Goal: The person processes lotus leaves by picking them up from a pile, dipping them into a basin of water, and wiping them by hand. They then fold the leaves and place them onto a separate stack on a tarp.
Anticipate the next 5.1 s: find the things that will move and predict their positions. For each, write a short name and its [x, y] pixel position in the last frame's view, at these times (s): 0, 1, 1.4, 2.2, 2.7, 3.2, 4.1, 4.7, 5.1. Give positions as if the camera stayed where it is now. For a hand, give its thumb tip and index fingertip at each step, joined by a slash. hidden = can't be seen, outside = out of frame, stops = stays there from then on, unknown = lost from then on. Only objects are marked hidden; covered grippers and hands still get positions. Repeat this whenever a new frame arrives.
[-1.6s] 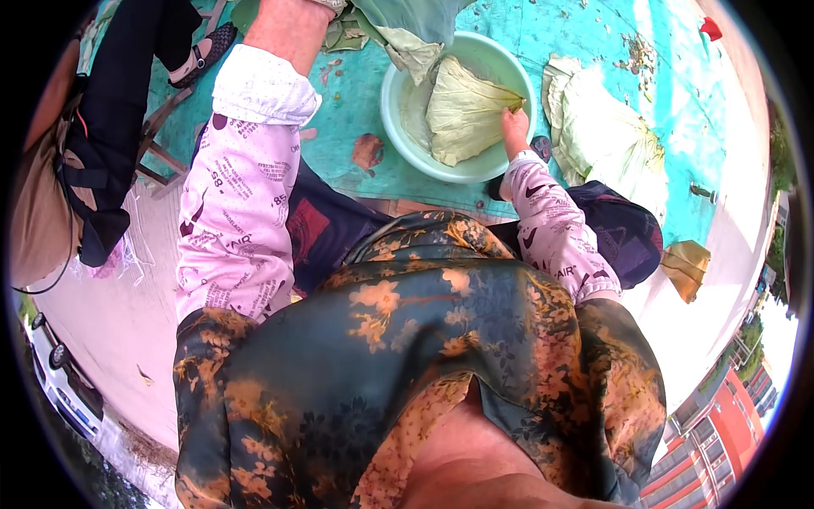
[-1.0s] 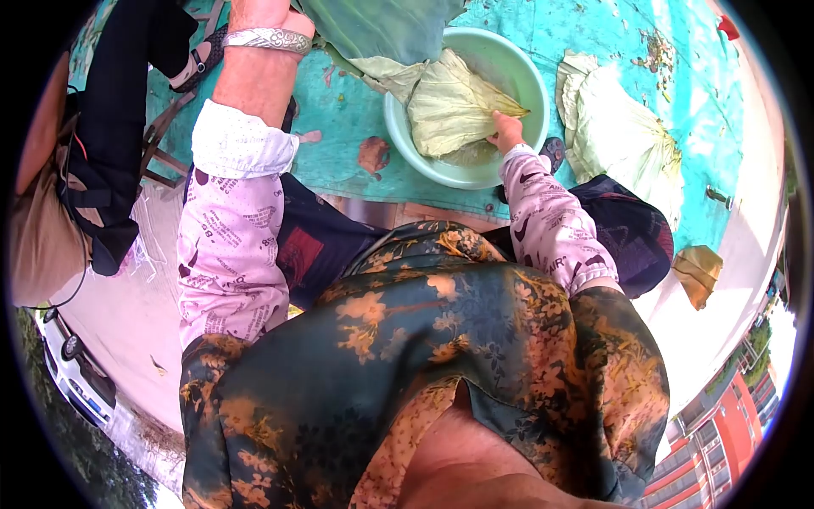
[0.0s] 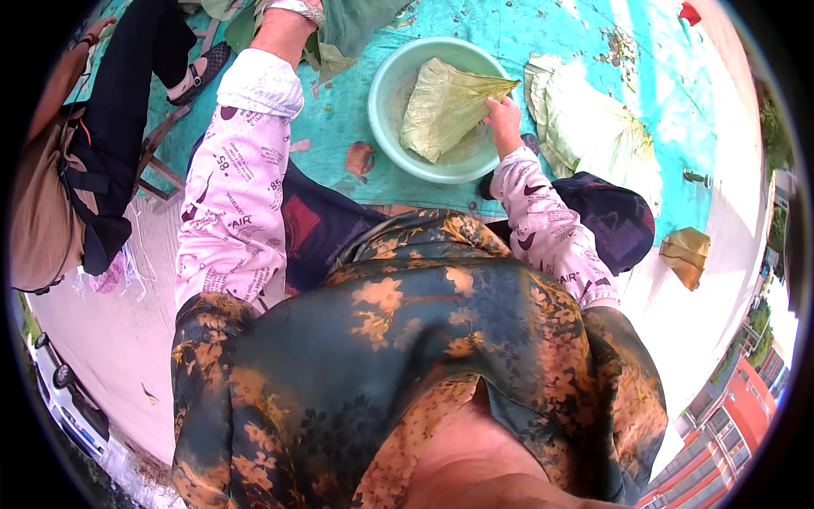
pale yellow-green lotus leaf: [448, 107] [658, 168] stops
large green lotus leaf with pale underside: hidden hidden [420, 63] [443, 56] [451, 60] [451, 86] [503, 62] [471, 58] [466, 54]
dark green folded lotus leaf: [350, 25] [405, 115] [374, 104] [382, 101] [374, 105] [388, 99] [341, 105] [339, 83] [340, 79]
left hand: outside [464, 35]/[446, 31] [411, 22]/[405, 17] [404, 3]/outside [389, 5]/outside [425, 34]/[423, 22] [371, 37]/[364, 29] [354, 23]/[356, 16] [358, 18]/[362, 10]
right hand: [489, 98]/[488, 94] [437, 71]/[441, 53] [438, 94]/[440, 85] [471, 96]/[468, 99] [485, 103]/[488, 107] [450, 57]/[451, 39] [555, 32]/[548, 12] [550, 43]/[552, 25] [549, 47]/[553, 38]

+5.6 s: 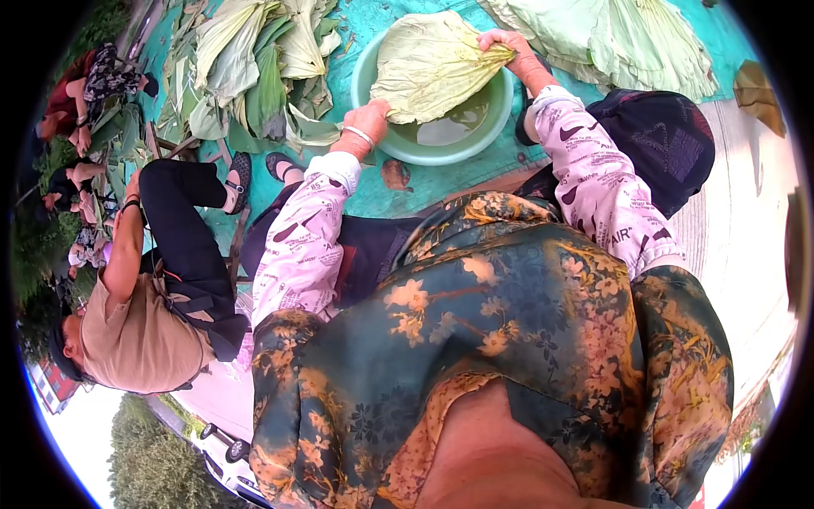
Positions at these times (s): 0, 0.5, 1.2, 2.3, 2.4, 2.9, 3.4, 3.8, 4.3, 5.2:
large green lotus leaf with pale underside: [432, 66] [426, 77] [427, 81] [426, 81] [427, 81] [431, 89] [411, 99] [399, 82] [395, 113] [377, 88]
dark green folded lotus leaf: [313, 130] [341, 125] [353, 140] [371, 132] [371, 132] [354, 147] [384, 169] [365, 163] [389, 148] [364, 152]
left hand: [381, 116]/[388, 113] [405, 136]/[404, 134] [417, 127]/[416, 108] [432, 133]/[451, 109] [432, 133]/[451, 110] [411, 128]/[411, 120] [384, 107]/[378, 103] [352, 98]/[346, 93] [381, 79]/[369, 67] [346, 86]/[337, 72]
right hand: [486, 43]/[485, 42] [480, 79]/[480, 75] [488, 84]/[488, 82] [502, 110]/[494, 104] [503, 110]/[494, 106] [502, 111]/[495, 106] [453, 87]/[447, 77] [418, 62]/[420, 51] [388, 93]/[372, 81] [427, 69]/[423, 60]

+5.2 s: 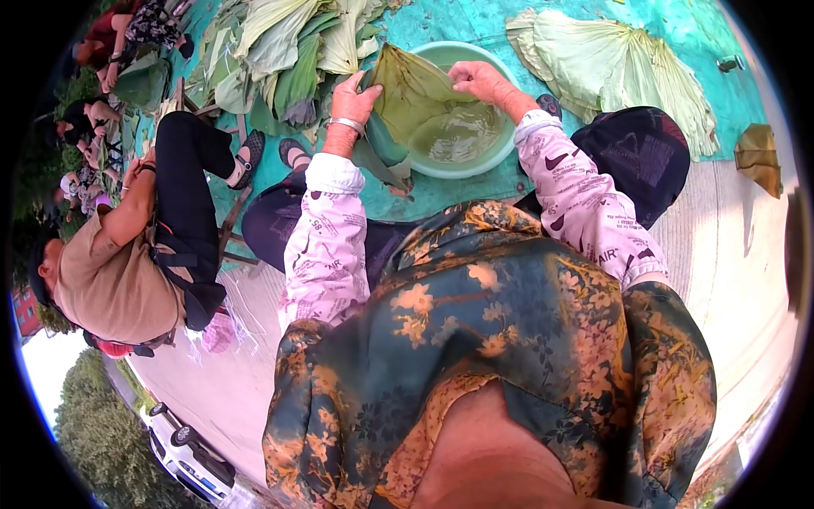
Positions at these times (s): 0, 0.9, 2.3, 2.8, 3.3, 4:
large green lotus leaf with pale underside: [413, 93] [468, 15] [613, 62] [599, 70] stops
dark green folded lotus leaf: [382, 153] [381, 140] [354, 156] [356, 156] [374, 128] [380, 148]
left hand: [378, 88]/[373, 73] [373, 85]/[366, 74] [338, 100]/[335, 94] [344, 100]/[341, 94] [318, 80]/[340, 82] [339, 75]/[363, 74]
right hand: [455, 88]/[453, 79] outside [613, 69]/[610, 68] [602, 94]/[605, 93] [451, 50]/[454, 49] [376, 128]/[376, 110]

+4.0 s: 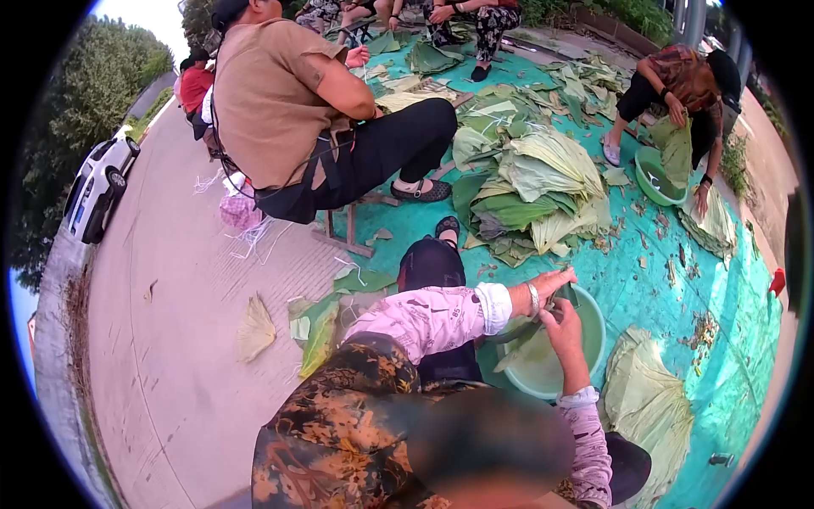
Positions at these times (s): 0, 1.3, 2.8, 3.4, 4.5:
dark green folded lotus leaf: [528, 321] [515, 339] [500, 342] [505, 270] [501, 266]
small olive-green lotus leaf: hidden [543, 340] [579, 316] [550, 337] [534, 336]
left hand: [569, 268]/[571, 280] [548, 316]/[553, 302] [540, 301]/[537, 291] [521, 210]/[517, 208] [533, 218]/[529, 219]
right hand: [545, 313]/[553, 304] [561, 325]/[562, 313] [623, 303]/[621, 294] [591, 333]/[595, 332] [567, 337]/[570, 334]

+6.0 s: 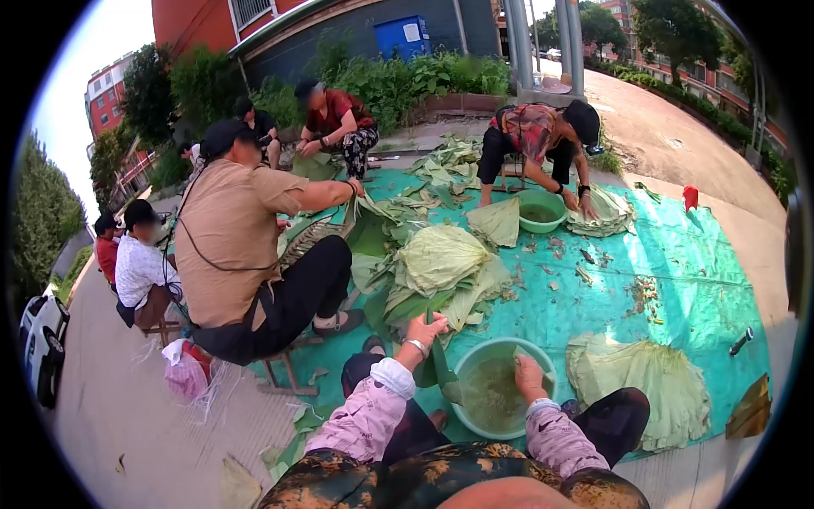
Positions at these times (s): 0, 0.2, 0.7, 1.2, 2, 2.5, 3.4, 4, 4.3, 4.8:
dark green folded lotus leaf: [439, 363] [436, 362] [439, 360] [440, 366] [456, 400] [466, 404] [475, 382] [491, 375] [490, 373] [531, 357]
small olive-green lotus leaf: [496, 388] [518, 375] [498, 384] [500, 385] [498, 393] [495, 385] [494, 342] [488, 343] [485, 344] [480, 345]
left hand: [446, 318]/[444, 317] [447, 318]/[446, 318] [453, 319]/[451, 320] [450, 321]/[448, 322] [482, 357]/[482, 349] [492, 359]/[492, 355] [497, 340]/[490, 342] [497, 351]/[495, 347] [494, 348]/[493, 345] [481, 334]/[475, 330]
right hand: [517, 363]/[517, 357] [504, 395]/[504, 391] [501, 406]/[508, 387] [499, 394]/[501, 390] [506, 365]/[504, 358] [499, 360]/[498, 347] [493, 359]/[490, 355] [503, 357]/[506, 352] [503, 357]/[506, 352] [546, 339]/[554, 336]

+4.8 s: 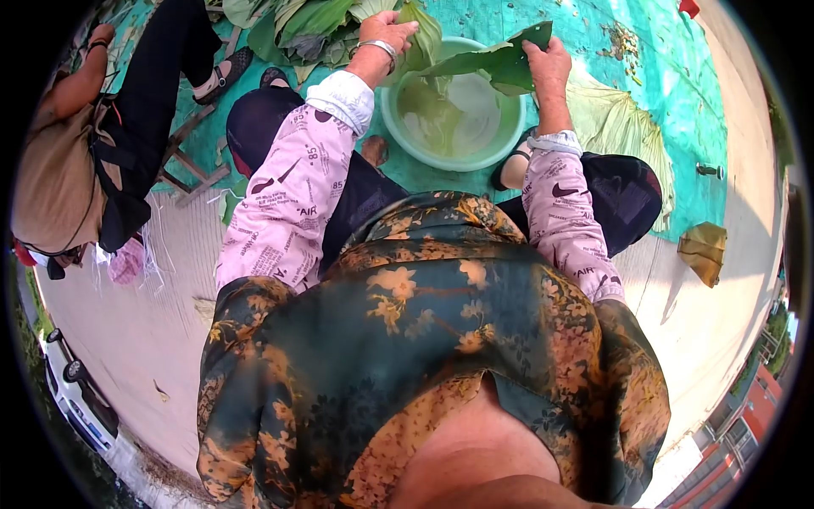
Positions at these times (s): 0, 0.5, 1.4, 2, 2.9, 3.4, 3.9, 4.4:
dark green folded lotus leaf: [499, 64] [460, 61] [491, 107] [479, 87] [441, 70] hidden hidden hidden
small olive-green lotus leaf: [417, 41] [414, 50] [424, 43] [419, 52] [434, 78] [458, 70] [460, 72] [474, 62]
left hand: [418, 25]/[406, 22] [404, 11]/[402, 11] [416, 17]/[412, 13] [427, 27]/[420, 13] [458, 45]/[453, 41] [449, 47]/[453, 40] [445, 42]/[454, 34] [442, 58]/[434, 42]
right hand: [523, 42]/[533, 42] [475, 96]/[467, 81] [457, 123]/[455, 115] [486, 59]/[491, 55] [462, 54]/[462, 34] [469, 52]/[480, 31] [476, 55]/[479, 39] [490, 47]/[487, 39]

